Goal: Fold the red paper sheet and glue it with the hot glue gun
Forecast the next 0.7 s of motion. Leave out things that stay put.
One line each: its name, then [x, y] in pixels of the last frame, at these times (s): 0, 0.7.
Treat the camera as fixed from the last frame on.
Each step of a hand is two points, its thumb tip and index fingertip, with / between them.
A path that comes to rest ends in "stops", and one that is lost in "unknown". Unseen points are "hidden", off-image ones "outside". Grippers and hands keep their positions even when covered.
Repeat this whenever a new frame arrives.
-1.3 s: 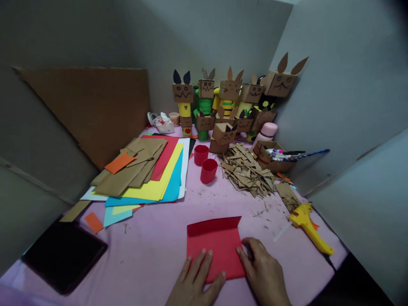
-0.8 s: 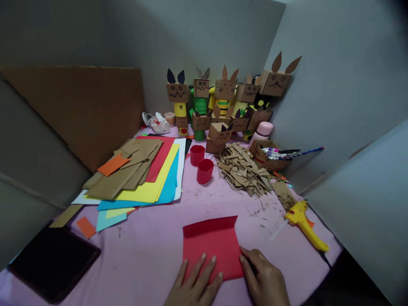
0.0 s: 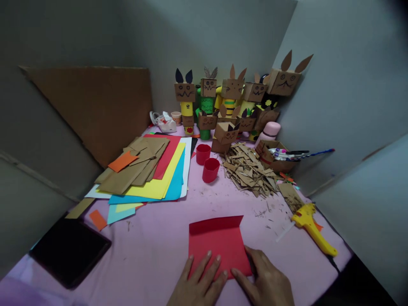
left hand: outside/[227, 272] [181, 297]/[189, 277]

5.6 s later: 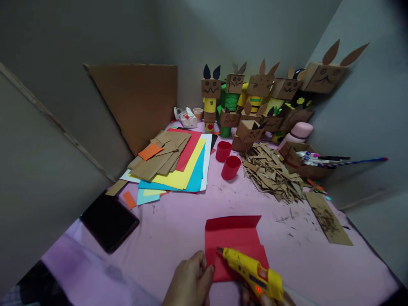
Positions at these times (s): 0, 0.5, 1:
left hand: [211, 265]/[209, 276] [209, 264]/[208, 269] [223, 281]/[229, 262]

